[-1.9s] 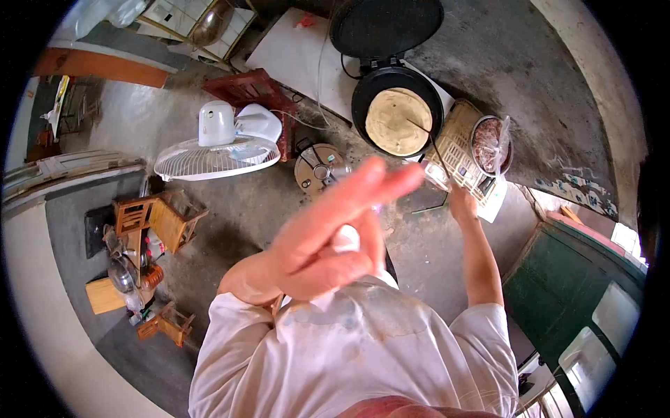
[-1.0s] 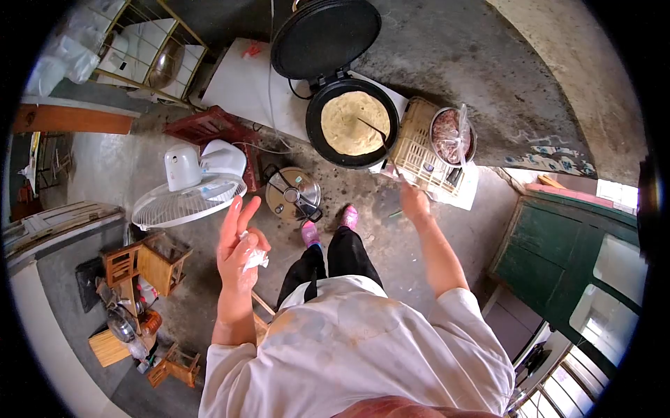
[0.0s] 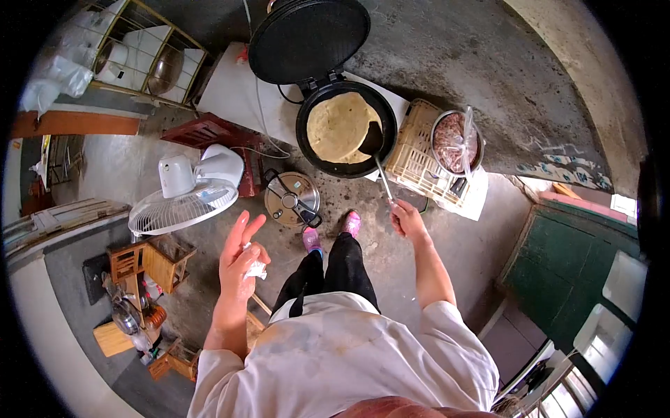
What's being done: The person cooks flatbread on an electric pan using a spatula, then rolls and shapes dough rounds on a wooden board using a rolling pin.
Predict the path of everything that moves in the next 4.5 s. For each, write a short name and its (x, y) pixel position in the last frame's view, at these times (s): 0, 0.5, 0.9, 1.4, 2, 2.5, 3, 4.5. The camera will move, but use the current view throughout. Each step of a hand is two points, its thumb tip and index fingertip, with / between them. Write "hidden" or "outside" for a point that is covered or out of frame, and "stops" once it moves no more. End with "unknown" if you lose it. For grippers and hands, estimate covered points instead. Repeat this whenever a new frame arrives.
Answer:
metal spatula with black blade: (378, 162) (365, 164) (387, 141) (389, 154) (381, 164) (383, 154) (412, 205) (455, 219)
electric pan lid: (309, 40) (309, 40) (309, 40) (309, 40) (309, 40) (309, 40) (309, 38) (351, 124)
crumpled white tissue: (255, 270) (264, 271) (267, 269) (257, 274) (249, 280) (232, 247) (251, 21) hidden
left hand: (256, 249)/(245, 213) (264, 250)/(253, 216) (269, 248)/(262, 214) (256, 255)/(247, 221) (248, 262)/(239, 228) (232, 225)/(229, 193) (257, 5)/(259, 0) (360, 177)/(355, 164)
right hand: (392, 203)/(387, 205) (378, 194)/(374, 197) (400, 197)/(399, 196) (404, 211)/(404, 197) (403, 214)/(400, 196) (404, 213)/(401, 195) (419, 270)/(417, 259) (449, 290)/(447, 277)

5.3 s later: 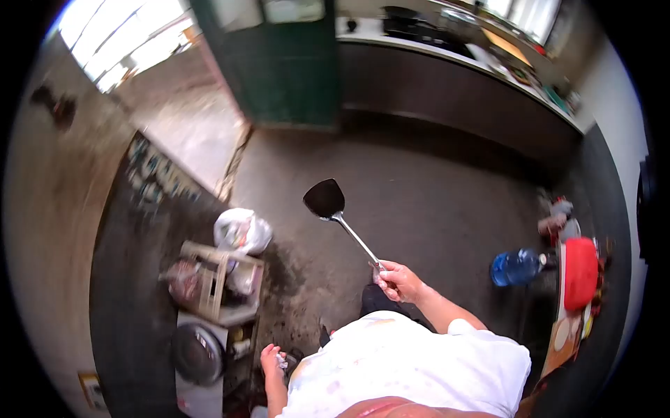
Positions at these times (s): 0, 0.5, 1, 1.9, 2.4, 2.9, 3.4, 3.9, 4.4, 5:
metal spatula with black blade: (343, 225) (503, 153) (513, 109) (496, 72) (498, 75) (498, 75) (498, 75) (498, 75) hidden hidden
crumpled white tissue: (282, 362) (319, 263) (375, 138) (439, 85) (475, 58) (504, 91) (529, 154) (559, 262) (531, 284) (541, 314)
left hand: (276, 347)/(272, 343) (326, 246)/(325, 244) (384, 128)/(383, 129) (445, 72)/(442, 74) (479, 51)/(479, 50) (514, 87)/(518, 92) (543, 156)/(546, 161) (568, 257)/(563, 263) (540, 285)/(539, 287) (548, 314)/(547, 316)
right hand: (383, 275)/(372, 265) (505, 195)/(501, 187) (513, 130)/(510, 128) (498, 79)/(496, 80) (521, 112)/(519, 117) (518, 162)/(516, 167) (498, 226)/(495, 231) (451, 253)/(444, 257) (476, 360)/(465, 363) (495, 396)/(493, 394)

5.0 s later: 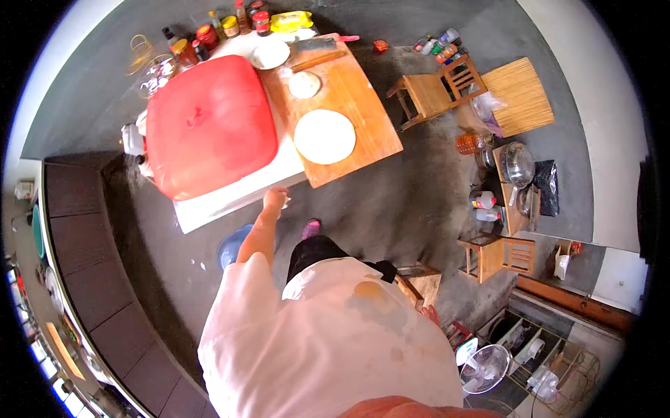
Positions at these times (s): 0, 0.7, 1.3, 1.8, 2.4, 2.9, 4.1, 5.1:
crumpled white tissue: (286, 201) (403, 172) (446, 87) (354, 27) (302, 35) stops
flat raw dough round: (325, 137) (325, 137) (325, 137) (325, 137) (325, 137) (325, 137) (327, 81) (339, 128)
left hand: (283, 194)/(287, 192) (407, 169)/(404, 159) (417, 100)/(406, 89) (376, 135)/(367, 138) (394, 116)/(387, 120) (356, 150)/(350, 158) (356, 70)/(350, 72) (357, 144)/(353, 146)
right hand: (431, 308)/(427, 303) (479, 163)/(473, 158) (445, 81)/(440, 82) (357, 24)/(354, 24) (313, 25)/(311, 23) (346, 62)/(337, 61) (321, 80)/(315, 91) (354, 81)/(343, 82)

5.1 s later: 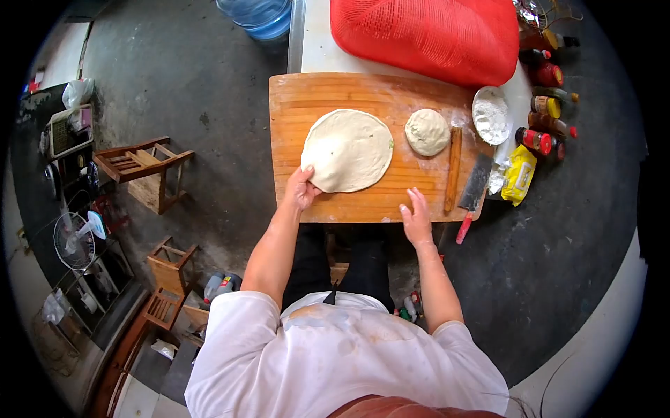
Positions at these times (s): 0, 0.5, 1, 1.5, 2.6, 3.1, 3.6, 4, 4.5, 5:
flat raw dough round: (347, 150) (343, 152) (343, 147) (343, 147) (343, 147) (347, 145) (373, 154) (402, 235) (273, 253) (330, 234)
wooden rolling pin: (453, 169) (454, 168) (331, 163) (343, 127) (356, 91) (454, 175) (452, 184) stops
left hand: (313, 165)/(315, 159) (295, 155)/(297, 151) (312, 158)/(297, 131) (331, 106)/(317, 79) (296, 124)/(287, 114) (316, 127)/(305, 121) (358, 168)/(357, 165) (362, 215)/(370, 203) (276, 209)/(316, 194) (361, 249)/(368, 223)
right hand: (404, 207)/(411, 191) (443, 198)/(461, 185) (350, 175)/(356, 150) (354, 138)/(375, 111) (383, 121)/(389, 103) (441, 206)/(453, 202) (404, 185)/(401, 173) (378, 210)/(376, 194) (365, 279)/(370, 239) (404, 231)/(364, 210)

